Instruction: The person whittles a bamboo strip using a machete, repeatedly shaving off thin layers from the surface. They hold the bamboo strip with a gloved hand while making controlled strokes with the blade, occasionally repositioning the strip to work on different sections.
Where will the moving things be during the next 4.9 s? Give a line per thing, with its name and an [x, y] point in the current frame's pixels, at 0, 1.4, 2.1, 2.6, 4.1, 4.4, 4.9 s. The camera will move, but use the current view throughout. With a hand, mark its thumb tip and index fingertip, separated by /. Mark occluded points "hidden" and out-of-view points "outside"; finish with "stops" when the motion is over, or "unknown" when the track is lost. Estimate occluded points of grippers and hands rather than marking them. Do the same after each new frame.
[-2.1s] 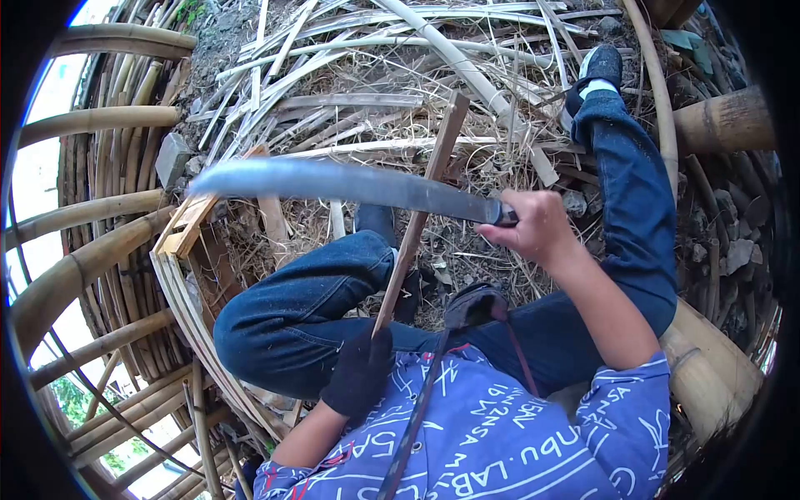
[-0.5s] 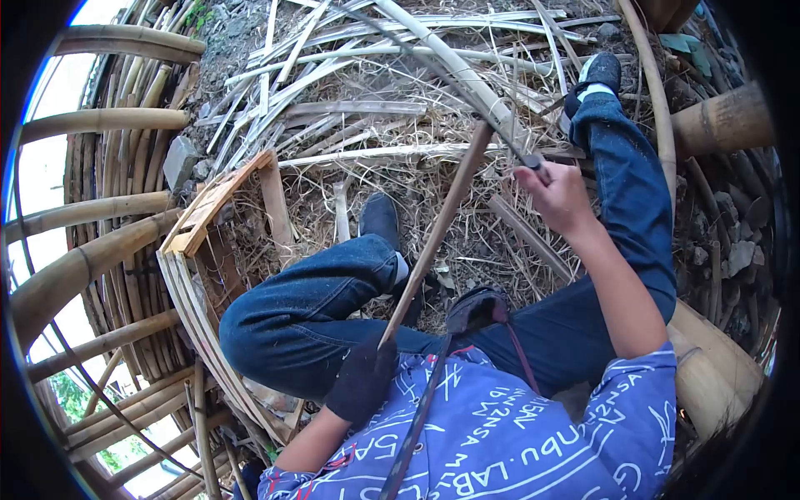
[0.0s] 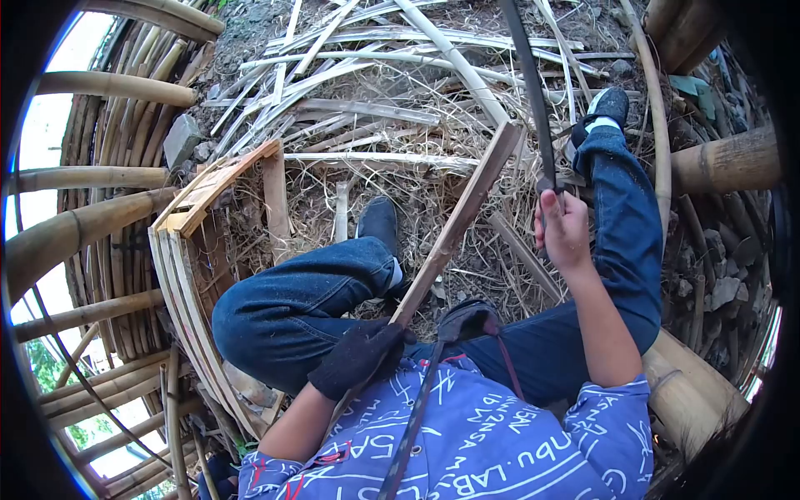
machete with metal handle: [535, 94] [417, 177] [413, 186] [416, 171] [536, 95] [525, 104] [403, 219]
flat bamboo strip: [422, 285] [410, 278] [412, 278] [400, 275] [408, 281] stops
left hand: [398, 319]/[410, 338] [397, 338]/[390, 336] [392, 315]/[386, 348] [383, 311]/[379, 344] [389, 314]/[382, 347] [395, 313]/[399, 342] [398, 308]/[400, 333]
right hand: [544, 186]/[539, 214] [480, 246]/[507, 232] [483, 238]/[512, 223] [485, 230]/[506, 222] [543, 173]/[540, 202] [540, 192]/[538, 213] [482, 255]/[515, 238]

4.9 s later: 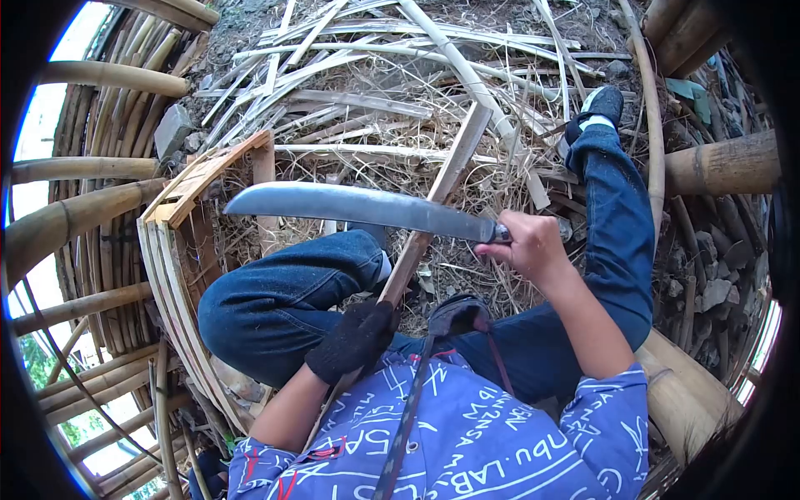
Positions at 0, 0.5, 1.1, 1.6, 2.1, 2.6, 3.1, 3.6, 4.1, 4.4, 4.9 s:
machete with metal handle: [394, 211] [380, 198] [383, 211] [403, 157] [397, 174] [396, 150] [386, 177] [408, 142] [380, 201] [395, 162] [462, 107]
flat bamboo strip: [402, 272] [397, 273] [398, 273] [392, 270] [389, 271] [386, 267] [389, 275] [383, 269] [388, 263] [392, 270] [386, 268]
left hand: [388, 301]/[389, 327] [389, 314]/[385, 326] [387, 332]/[380, 324] [388, 324]/[383, 322] [381, 303]/[376, 328] [385, 299]/[375, 325] [379, 296]/[372, 326] stops
right hand: [473, 249]/[507, 232] [463, 253]/[496, 234] [461, 245]/[499, 232] [467, 228]/[500, 218] [470, 228]/[503, 220] [467, 223]/[502, 223] [465, 229]/[499, 224] [473, 210]/[504, 209] [466, 229]/[491, 220] [490, 209]/[499, 210] [505, 192]/[513, 197]

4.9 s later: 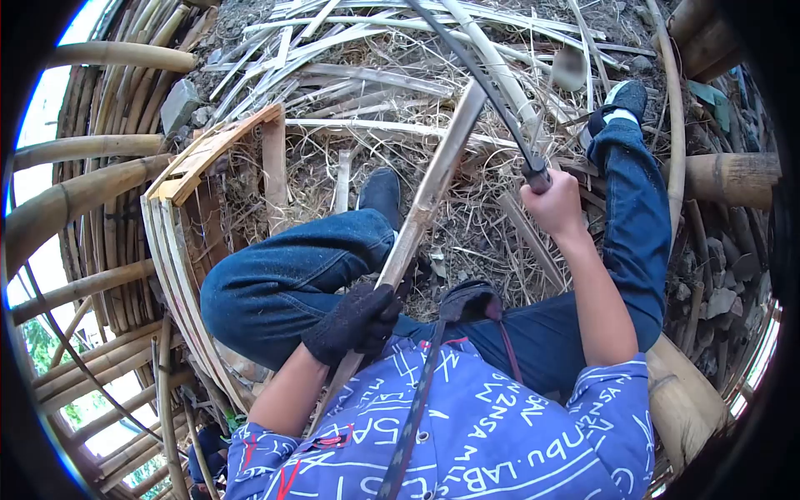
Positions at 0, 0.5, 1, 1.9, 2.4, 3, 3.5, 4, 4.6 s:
machete with metal handle: [488, 87] [412, 147] [435, 122] [502, 76] [488, 78] [499, 102] [505, 84] [465, 125] [459, 177]
flat bamboo strip: [402, 252] [406, 253] [417, 250] [413, 257] [409, 261] [408, 249] [401, 258] [406, 269] [408, 273]
left hand: [393, 283]/[382, 314] [396, 284]/[390, 308] [404, 317]/[398, 308] [404, 292]/[395, 311] [395, 280]/[398, 309] [395, 298]/[389, 298] [387, 291]/[381, 331] [393, 297]/[397, 326] [400, 312]/[394, 324]
right hand: [528, 180]/[536, 185] [509, 199]/[516, 186] [525, 172]/[531, 174] [532, 171]/[538, 175] [504, 194]/[513, 191] [519, 197]/[532, 206] [530, 197]/[541, 204] [505, 228]/[516, 232] [503, 260]/[511, 264]

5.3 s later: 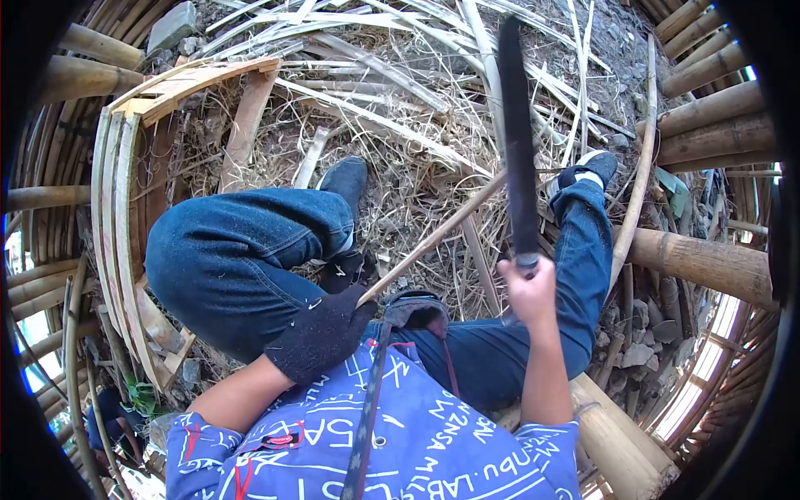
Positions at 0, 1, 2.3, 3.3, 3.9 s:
machete with metal handle: [521, 169] [487, 167] [481, 176] [475, 180] [482, 164]
flat bamboo strip: [398, 271] [395, 258] [397, 229] [391, 226] [393, 217]
left hand: [369, 306]/[360, 299] [364, 297]/[355, 295] [371, 270]/[362, 275] [372, 270]/[373, 264] [384, 259]/[374, 268]
right hand: [501, 262]/[507, 270] [510, 244]/[517, 234] [492, 243]/[497, 227] [481, 252]/[486, 233] [495, 247]/[496, 232]

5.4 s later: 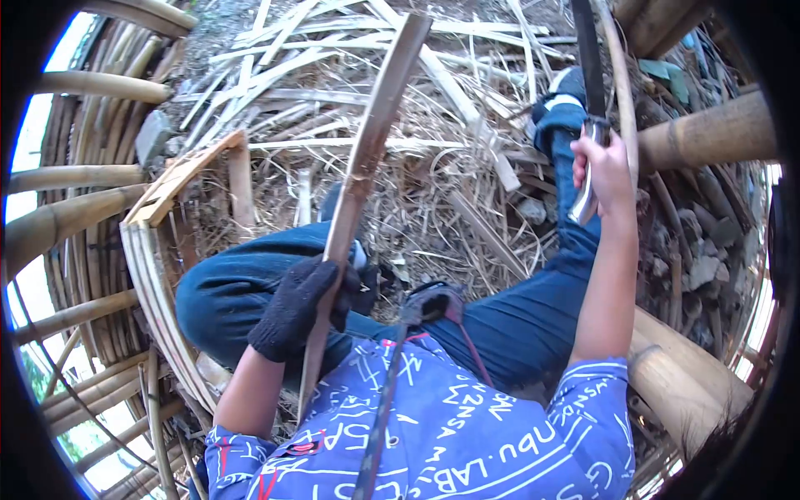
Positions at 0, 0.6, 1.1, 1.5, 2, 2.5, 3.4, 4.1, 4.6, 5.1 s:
machete with metal handle: [592, 69] [434, 76] [418, 98] [429, 110] [457, 91] [444, 148] [394, 215] [380, 185] [304, 137] [260, 128]
flat bamboo strip: [342, 231] [366, 247] [371, 253] [376, 246] [375, 253] [379, 262] [295, 267] [305, 296] [280, 288] [260, 280]
left hand: [334, 255]/[350, 269] [355, 260]/[367, 290] [374, 277]/[373, 283] [375, 279]/[371, 280] [373, 287]/[369, 286] [375, 296]/[372, 292] [299, 278]/[290, 267] [371, 414]/[369, 408] [460, 336]/[448, 319] [499, 324]/[497, 307]
right hand: [574, 136]/[578, 140] [488, 170]/[499, 162] [471, 179]/[480, 166] [469, 196]/[474, 184] [480, 197]/[490, 194] [440, 263]/[452, 259] [342, 288]/[351, 266] [342, 276]/[350, 247] [301, 247]/[305, 219] [268, 241]/[271, 213]

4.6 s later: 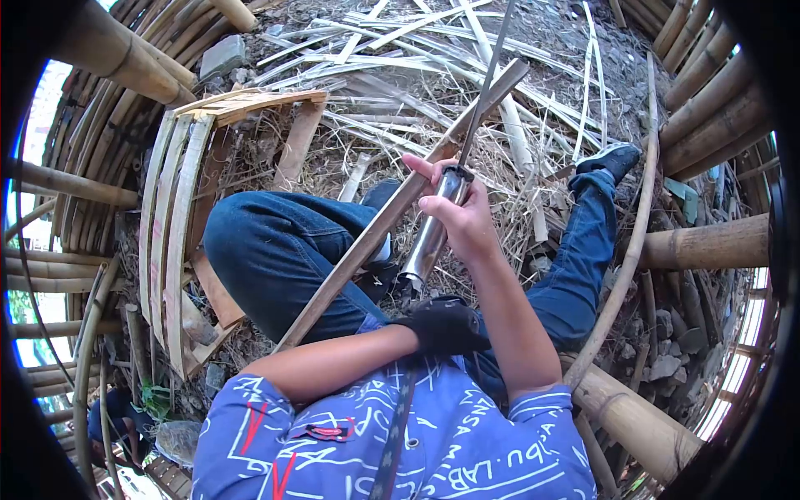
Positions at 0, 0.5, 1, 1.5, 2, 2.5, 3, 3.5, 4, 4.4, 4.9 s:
machete with metal handle: [475, 122] [452, 96] [419, 89] [494, 141] [559, 190] [541, 215] [514, 244] [514, 250] [527, 250] [528, 252] [513, 255]
flat bamboo strip: [379, 229] [366, 213] [349, 201] [392, 240] [421, 275] [442, 315] [413, 298] [437, 286] [441, 286] [439, 291] [437, 280]
left hand: [480, 339]/[468, 325] [505, 344]/[503, 331] [492, 317]/[495, 315] [391, 305]/[382, 280] [389, 312]/[382, 318] [411, 325]/[403, 324] [404, 311]/[392, 309] [406, 314]/[394, 308] [405, 314]/[396, 308] [406, 311]/[396, 306] [405, 305]/[397, 298]
right hand: [423, 201]/[436, 181] [399, 182]/[414, 161] [377, 164]/[382, 150] [462, 186]/[467, 168] [524, 239]/[531, 215] [521, 291]/[534, 275] [514, 310]/[524, 306] [519, 313]/[530, 310] [522, 312]/[530, 311] [529, 312]/[534, 315] [517, 312]/[526, 311]

